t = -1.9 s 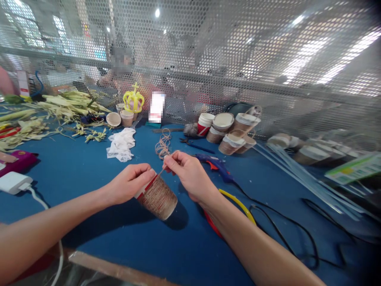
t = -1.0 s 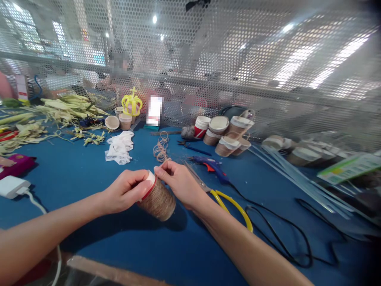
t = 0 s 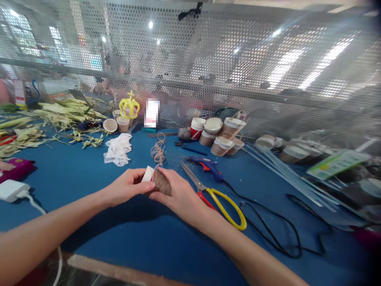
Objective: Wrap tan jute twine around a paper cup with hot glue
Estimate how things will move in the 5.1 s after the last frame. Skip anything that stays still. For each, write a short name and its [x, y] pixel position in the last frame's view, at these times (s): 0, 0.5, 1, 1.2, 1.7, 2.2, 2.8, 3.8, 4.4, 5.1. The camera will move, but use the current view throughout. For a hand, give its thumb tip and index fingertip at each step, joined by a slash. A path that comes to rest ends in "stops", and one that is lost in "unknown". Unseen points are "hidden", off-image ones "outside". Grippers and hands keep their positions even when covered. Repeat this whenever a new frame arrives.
twine-wrapped paper cup: [159, 181] [158, 194] [156, 186] [157, 185] [158, 200] [154, 195] [152, 187] [149, 192] [150, 193] [151, 194]
blue hot glue gun: [208, 166] [208, 166] [208, 166] [208, 166] [208, 166] [208, 159] [207, 153] [190, 206] [190, 207] [193, 200]
left hand: [155, 184]/[158, 182] [157, 201]/[161, 195] [153, 191]/[159, 184] [150, 191]/[158, 182] [157, 190]/[157, 197] [153, 176]/[155, 190] [151, 172]/[150, 188] [152, 174]/[159, 189] [152, 175]/[158, 192] [151, 175]/[154, 190]
right hand: [150, 194]/[155, 168] [152, 146]/[149, 149] [159, 136]/[159, 137] [160, 140]/[160, 149] [148, 165]/[146, 170] [181, 150]/[182, 162] [208, 166]/[208, 165] [183, 209]/[182, 214] [184, 210]/[184, 218] [187, 200]/[181, 211]

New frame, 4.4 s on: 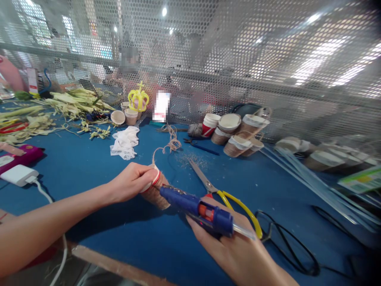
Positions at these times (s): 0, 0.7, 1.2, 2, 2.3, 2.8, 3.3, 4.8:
blue hot glue gun: [200, 211] [205, 204] [206, 201] [205, 207] [205, 206] [207, 193] [207, 192] [207, 195]
left hand: [159, 172]/[165, 190] [158, 172]/[161, 187] [157, 173]/[151, 192] [157, 175]/[158, 193] [156, 175]/[151, 193] [154, 177]/[142, 192] stops
right hand: [192, 213]/[192, 222] [197, 203]/[190, 214] [197, 203]/[193, 215] [196, 210]/[189, 218] [196, 211]/[191, 216] [197, 202]/[195, 210] [195, 200]/[193, 205] [195, 201]/[197, 211]

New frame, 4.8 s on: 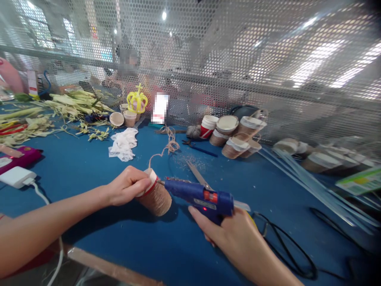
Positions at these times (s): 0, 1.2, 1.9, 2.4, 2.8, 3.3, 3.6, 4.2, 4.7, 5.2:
twine-wrapped paper cup: [155, 195] [155, 195] [155, 194] [156, 194] [157, 194] [157, 201] [157, 204] [158, 206] [158, 206] [157, 182]
blue hot glue gun: [203, 197] [199, 192] [226, 161] [225, 167] [224, 171] stops
left hand: [150, 179]/[136, 194] [150, 178]/[136, 191] [151, 179]/[136, 191] [151, 181]/[137, 193] [152, 180]/[137, 191] [154, 175]/[149, 191] [153, 178]/[145, 194] [152, 182]/[137, 196] [150, 184]/[134, 198] [147, 161]/[148, 177]
right hand: [191, 202]/[194, 213] [188, 198]/[190, 203] [221, 164]/[224, 175] [189, 159]/[195, 172] [154, 163]/[153, 168] [168, 167]/[168, 176] [166, 168]/[166, 178] [163, 173]/[164, 182] [161, 174]/[163, 183] [158, 185]/[157, 175]

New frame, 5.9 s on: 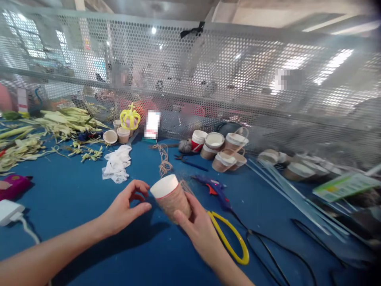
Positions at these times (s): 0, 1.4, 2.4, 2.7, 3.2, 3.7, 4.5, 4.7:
twine-wrapped paper cup: [171, 200] [154, 210] [151, 216] [152, 216] [151, 210] stops
blue hot glue gun: [214, 187] [214, 187] [214, 187] [211, 186] [195, 199] [188, 227] [187, 227] [192, 220]
left hand: [149, 202]/[147, 197] [153, 217]/[156, 213] [155, 214]/[154, 211] [154, 215]/[154, 213] [153, 212]/[152, 211] [152, 214]/[152, 212] [152, 215]/[153, 208] [152, 216]/[153, 203]
right hand: [174, 208]/[176, 191] [166, 217]/[161, 213] [225, 172]/[222, 181] [213, 185]/[213, 184] [185, 214]/[184, 215] [183, 229]/[178, 239] [181, 228]/[177, 238] [183, 224]/[182, 237]

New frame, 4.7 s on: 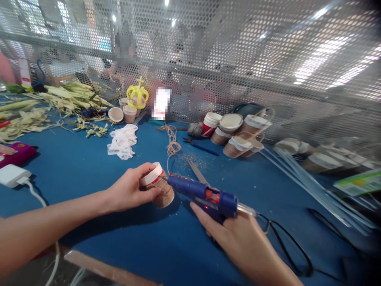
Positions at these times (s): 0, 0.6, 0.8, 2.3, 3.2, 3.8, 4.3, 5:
blue hot glue gun: [206, 195] [205, 198] [207, 187] [207, 187] [206, 194] [203, 201] [206, 195] [225, 161]
right hand: [195, 199]/[194, 211] [193, 204]/[197, 216] [195, 195]/[196, 199] [192, 196]/[202, 212] [192, 202]/[193, 203] [189, 207]/[193, 219] [191, 204]/[195, 209] [211, 168]/[216, 184]

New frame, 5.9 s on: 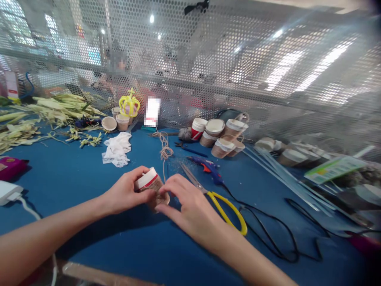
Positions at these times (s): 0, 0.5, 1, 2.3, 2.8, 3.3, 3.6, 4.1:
twine-wrapped paper cup: [153, 189] [155, 200] [156, 202] [157, 211] [156, 213] [157, 211] [156, 195] [158, 192]
left hand: [156, 192]/[156, 184] [159, 211]/[159, 194] [160, 215]/[158, 209] [157, 221]/[156, 216] [157, 224]/[153, 220] [155, 223]/[156, 214] [154, 205]/[157, 197] [156, 197]/[160, 188]
right hand: [160, 202]/[162, 199] [169, 198]/[171, 205] [169, 190]/[167, 195] [172, 193]/[170, 193] [171, 194]/[169, 195] [172, 188]/[169, 181] [163, 198]/[160, 186] [157, 209]/[160, 179]

